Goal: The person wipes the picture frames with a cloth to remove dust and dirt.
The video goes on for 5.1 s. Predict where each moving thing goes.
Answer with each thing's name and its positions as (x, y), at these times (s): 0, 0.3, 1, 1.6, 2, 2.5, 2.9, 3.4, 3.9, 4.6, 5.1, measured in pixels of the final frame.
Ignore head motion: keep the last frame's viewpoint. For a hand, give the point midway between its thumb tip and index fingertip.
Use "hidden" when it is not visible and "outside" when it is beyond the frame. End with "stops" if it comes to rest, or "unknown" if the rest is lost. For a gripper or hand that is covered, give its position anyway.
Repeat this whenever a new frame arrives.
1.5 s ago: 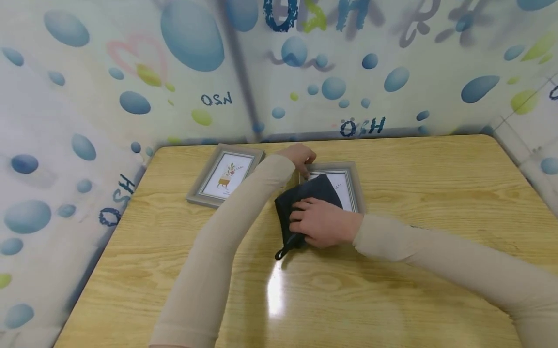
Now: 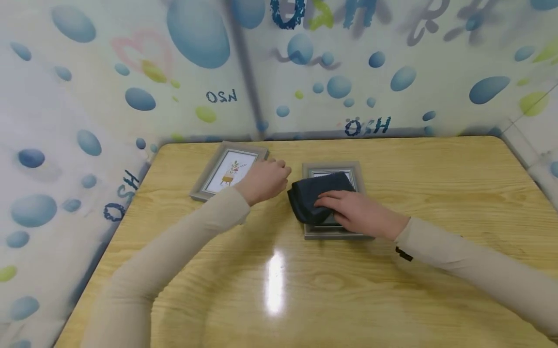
dark folded cloth: (319, 195) (320, 186) (318, 169) (326, 173) (324, 171) (322, 168) (318, 167) (308, 163) (305, 170) (306, 171) (315, 174)
left hand: (283, 180) (293, 230) (304, 232) stops
right hand: (319, 211) (314, 200) (310, 182) (316, 191) (314, 188) (311, 185) (311, 183) (300, 177) (295, 186) (300, 189) (319, 182)

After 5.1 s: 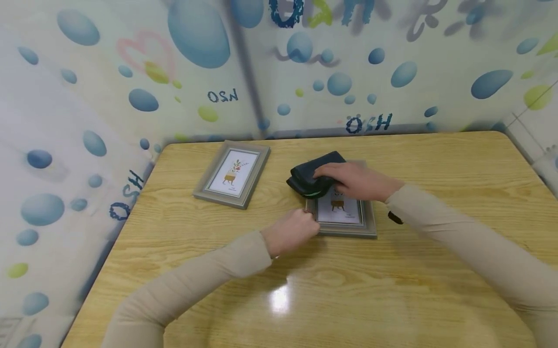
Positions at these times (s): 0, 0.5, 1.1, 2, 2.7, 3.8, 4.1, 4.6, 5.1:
dark folded cloth: (316, 171) (373, 157) (423, 152) (423, 162) (418, 167) (417, 168) (416, 168) (387, 161) (338, 155)
gray picture frame: (338, 199) (343, 192) (371, 168) (389, 156) stops
gray picture frame: (232, 174) (232, 174) (232, 174) (232, 174) (233, 173) (262, 178) (279, 181) (313, 193) (335, 204)
left hand: (303, 229) (308, 222) (343, 196) (366, 184) (235, 190) (243, 207) (262, 213) (297, 228) (317, 237)
right hand: (320, 180) (379, 146) (432, 142) (434, 152) (429, 159) (429, 161) (428, 161) (397, 151) (344, 140)

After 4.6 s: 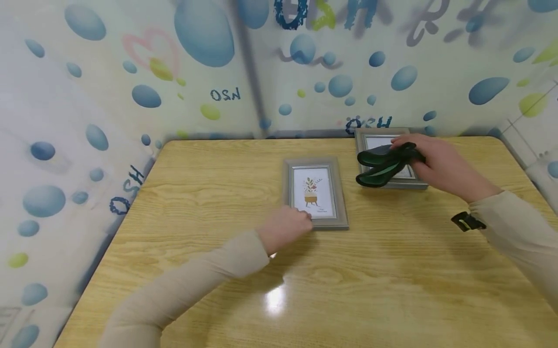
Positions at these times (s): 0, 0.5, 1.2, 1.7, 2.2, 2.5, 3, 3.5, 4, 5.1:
dark folded cloth: (386, 162) (338, 155) (336, 159) (314, 162) (320, 162) (326, 161) (317, 164) (339, 166) (316, 170) (344, 173)
gray picture frame: (313, 192) (334, 203) (334, 205) (334, 206) (334, 206) (334, 209) (334, 206) (332, 206) (331, 205) (327, 203)
left hand: (296, 226) (316, 236) (307, 236) (304, 240) (305, 242) (304, 241) (305, 243) (304, 241) stops
right hand: (396, 152) (345, 141) (329, 170) (309, 171) (313, 172) (323, 169) (310, 175) (341, 176) (315, 183) (349, 186)

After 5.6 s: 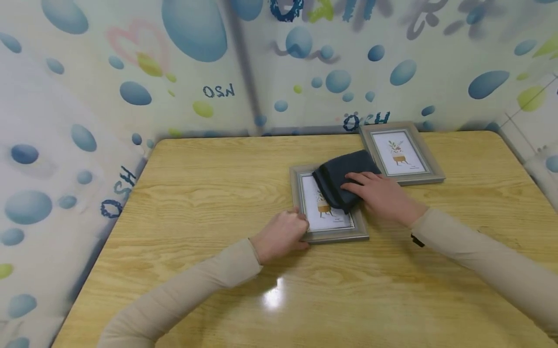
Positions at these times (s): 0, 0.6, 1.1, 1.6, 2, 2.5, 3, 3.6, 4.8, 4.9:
dark folded cloth: (345, 177) (344, 185) (342, 176) (345, 194) (346, 199) (341, 169) (349, 211) (357, 198) (362, 198) (358, 188)
right hand: (348, 192) (349, 200) (341, 192) (348, 213) (347, 217) (341, 187) (359, 230) (354, 197) (349, 184) (348, 174)

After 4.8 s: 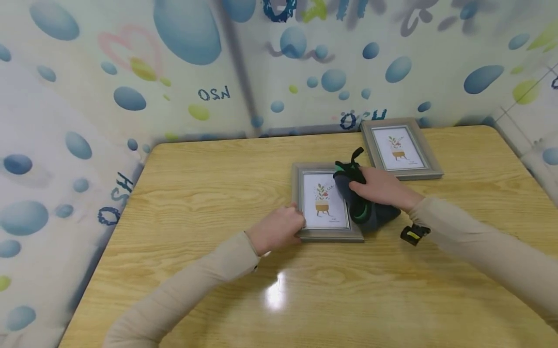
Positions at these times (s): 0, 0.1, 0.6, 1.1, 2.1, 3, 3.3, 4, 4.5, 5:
dark folded cloth: (361, 197) (356, 187) (352, 178) (356, 201) (351, 186) (327, 169) (312, 175) (332, 169) (346, 174) (325, 167)
left hand: (295, 238) (294, 237) (294, 236) (294, 237) (293, 237) (292, 235) (291, 236) (304, 233) stops
right hand: (348, 183) (346, 173) (344, 164) (346, 187) (339, 177) (305, 185) (298, 195) (315, 185) (331, 191) (309, 185)

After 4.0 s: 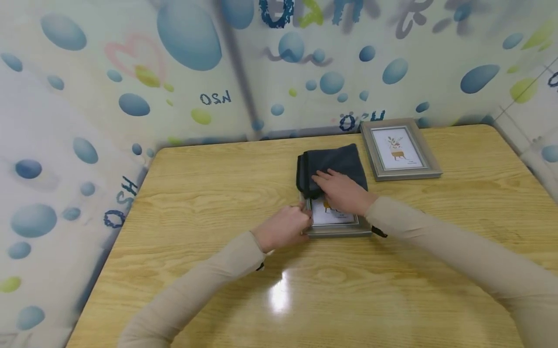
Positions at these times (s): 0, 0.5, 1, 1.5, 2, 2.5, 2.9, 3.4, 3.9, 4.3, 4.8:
dark folded cloth: (331, 169) (345, 174) (324, 168) (341, 179) (326, 166) (340, 176) (332, 179) (335, 189) (333, 184) (326, 193) (344, 192)
left hand: (304, 233) (305, 233) (304, 232) (302, 233) (301, 233) (301, 233) (302, 233) (302, 232) (303, 232) (303, 234) (304, 222)
right hand: (314, 186) (331, 191) (308, 185) (333, 203) (309, 183) (330, 197) (319, 199) (334, 211) (318, 204) (325, 217) (344, 217)

